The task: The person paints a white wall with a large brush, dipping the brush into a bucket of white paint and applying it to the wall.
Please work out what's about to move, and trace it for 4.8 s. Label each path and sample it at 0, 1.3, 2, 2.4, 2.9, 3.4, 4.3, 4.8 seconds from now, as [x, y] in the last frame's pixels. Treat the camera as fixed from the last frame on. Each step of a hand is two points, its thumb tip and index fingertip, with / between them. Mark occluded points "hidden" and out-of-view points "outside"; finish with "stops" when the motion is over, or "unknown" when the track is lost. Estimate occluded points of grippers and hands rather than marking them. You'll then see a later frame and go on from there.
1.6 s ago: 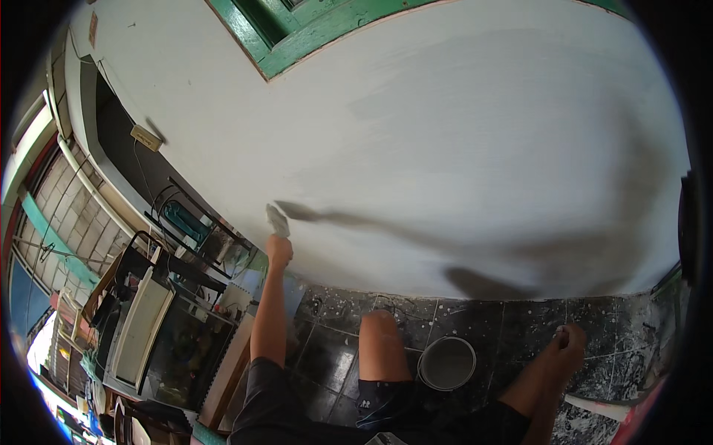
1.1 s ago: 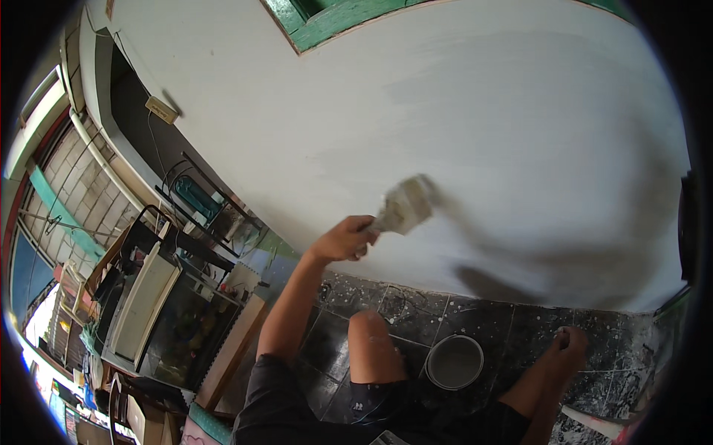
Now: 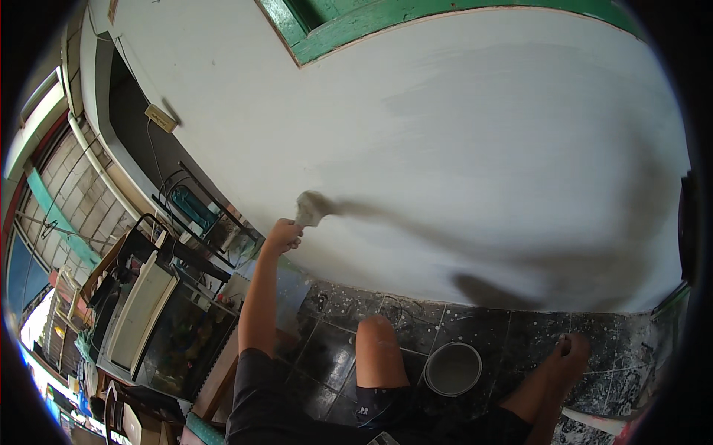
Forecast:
large paint brush with red-tipped handle: [306, 215] [319, 230] [311, 243] [385, 249] [291, 244] [382, 246] [453, 267] [465, 303]
left hand: [300, 226]/[301, 233] [325, 244]/[326, 249] [316, 250]/[319, 256] [380, 269]/[374, 270] [303, 252]/[305, 256] [369, 269]/[365, 267] [439, 287]/[435, 279] [457, 322]/[461, 323]
right hand: [565, 341]/[570, 336] [575, 349]/[580, 343] [564, 339]/[569, 334] [574, 346]/[578, 340] [570, 346]/[575, 342] [568, 343]/[572, 339] [559, 335]/[564, 331] [457, 368]/[478, 341]

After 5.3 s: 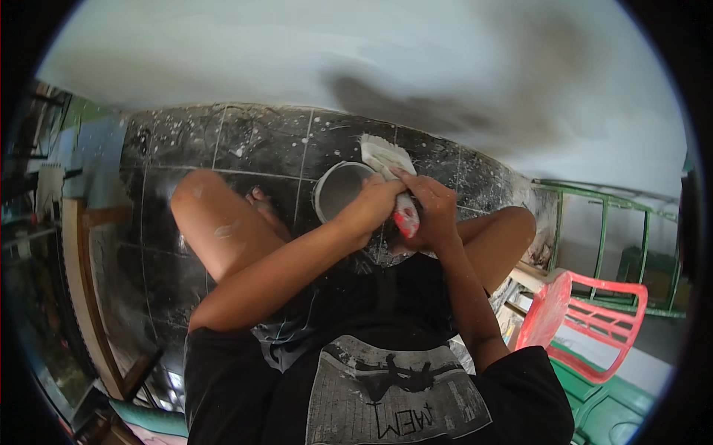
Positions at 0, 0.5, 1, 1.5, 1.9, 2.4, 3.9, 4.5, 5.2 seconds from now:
large paint brush with red-tipped handle: [392, 176] [370, 184] [335, 204] [373, 201] [378, 212] [372, 208] [375, 218] [377, 216] [381, 211]
left hand: [401, 181]/[406, 182] [298, 96]/[276, 114] [284, 102]/[268, 116] [281, 99]/[266, 110] [296, 112]/[284, 122] [300, 106]/[294, 114] [301, 96]/[294, 107] [300, 100]/[292, 108] [348, 140]/[327, 143]
right hand: [393, 206]/[394, 174] [384, 188]/[385, 180] [343, 212]/[349, 205] [394, 206]/[398, 202] [394, 219]/[396, 216] [396, 215]/[388, 222] [386, 238]/[394, 239] [389, 237]/[397, 239] [392, 234]/[402, 235]

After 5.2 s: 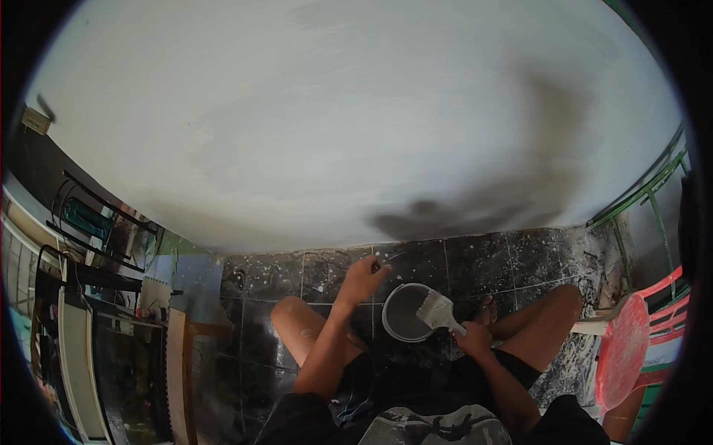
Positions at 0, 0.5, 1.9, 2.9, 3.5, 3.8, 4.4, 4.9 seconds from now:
large paint brush with red-tipped handle: [441, 315] [445, 317] [358, 220] [406, 206] [228, 227] [328, 210] [328, 211] [254, 207]
left hand: [390, 266]/[378, 271] [409, 290]/[396, 291] [354, 238]/[359, 247] [407, 227]/[407, 241] [233, 225]/[242, 231] [332, 217]/[339, 230] [320, 221]/[323, 237] [261, 212]/[267, 225]
right hand: [453, 332]/[464, 331] [455, 335]/[465, 333] [504, 267]/[506, 264] [484, 271]/[485, 267] [511, 277]/[513, 274] [512, 278]/[513, 274] [491, 277]/[493, 274] [500, 272]/[501, 269]

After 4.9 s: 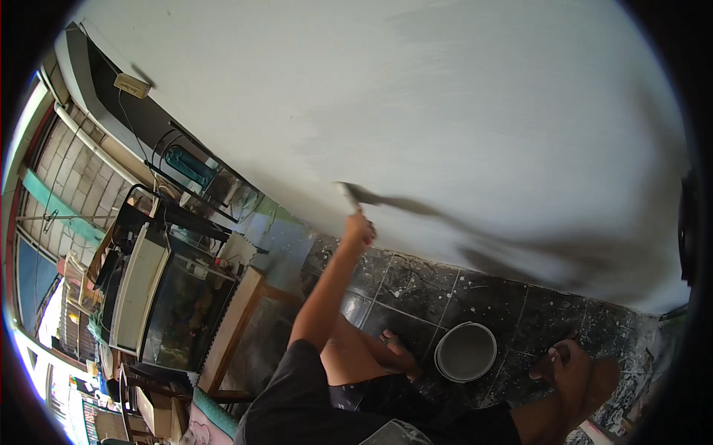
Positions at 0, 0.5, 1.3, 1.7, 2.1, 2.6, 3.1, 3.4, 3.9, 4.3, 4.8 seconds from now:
large paint brush with red-tipped handle: [351, 200] [319, 194] [490, 207] [321, 181] [372, 182] [378, 169] [355, 132] [522, 188] [284, 142] [300, 149] [302, 153]
left hand: [357, 207]/[360, 221] [328, 201]/[335, 212] [478, 229]/[473, 250] [314, 187]/[322, 198] [382, 196]/[387, 214] [363, 201]/[375, 222] [373, 154]/[373, 165] [503, 199]/[491, 224] [273, 149]/[279, 159] [308, 160]/[306, 171] [289, 177]/[296, 186]
right hand: [557, 352]/[560, 349] [547, 351]/[551, 348] [535, 352]/[541, 347] [540, 358]/[545, 352] [540, 355]/[545, 350] [537, 352]/[542, 349] [536, 355]/[542, 351] [521, 343]/[528, 337] stops

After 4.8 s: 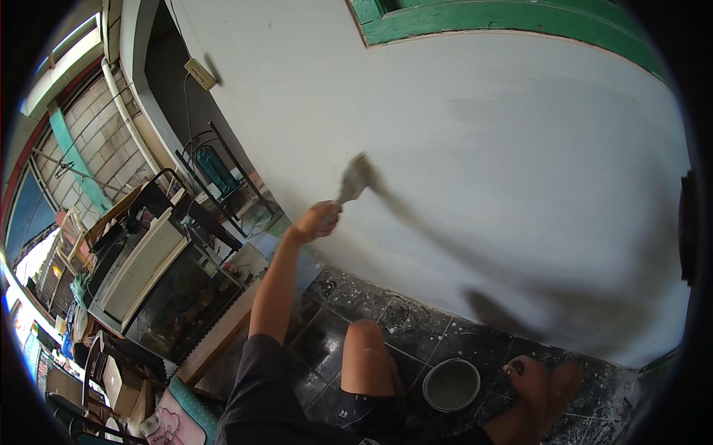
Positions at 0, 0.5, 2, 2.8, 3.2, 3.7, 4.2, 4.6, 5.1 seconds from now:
large paint brush with red-tipped handle: [350, 187] [366, 192] [356, 203] [299, 206] [419, 236] [296, 212] [506, 299] [485, 319] [454, 390]
left hand: [335, 204]/[337, 213] [373, 211]/[370, 218] [348, 220]/[353, 228] [301, 210]/[305, 220] [394, 248]/[402, 257] [311, 211]/[318, 217] [492, 318]/[498, 318] [483, 353]/[489, 353] [422, 321]/[418, 312]
right hand: [507, 369]/[513, 367] [509, 371]/[516, 368] [496, 370]/[503, 367] [507, 375]/[515, 372] [507, 377]/[514, 374] [522, 380]/[528, 377] [469, 375]/[506, 338] [484, 366]/[497, 352] [461, 373]/[467, 378]

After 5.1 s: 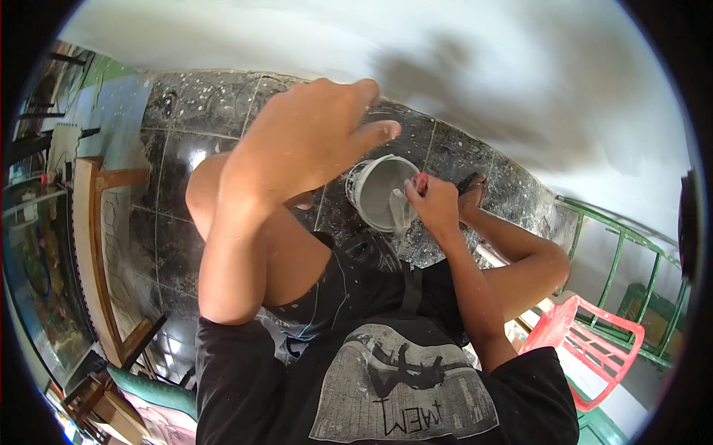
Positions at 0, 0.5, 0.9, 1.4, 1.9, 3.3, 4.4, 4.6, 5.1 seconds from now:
large paint brush with red-tipped handle: [404, 208] [392, 188] [384, 191] [419, 206] [391, 187] [414, 214] [421, 214] [421, 215] [416, 218]
left hand: [383, 125]/[357, 102] [388, 129]/[361, 100] [388, 118]/[362, 97] [388, 90]/[359, 71] [399, 70]/[374, 64] [395, 76]/[370, 70] [370, 69]/[367, 73] [392, 84]/[385, 85] [428, 230]/[425, 242]
right hand: [409, 184]/[417, 189] [398, 185]/[403, 182] [391, 197]/[396, 191] [456, 216]/[453, 216] [395, 193]/[402, 187] [433, 244]/[442, 239] [427, 241]/[439, 235] [427, 244]/[438, 236] [421, 251]/[435, 238]

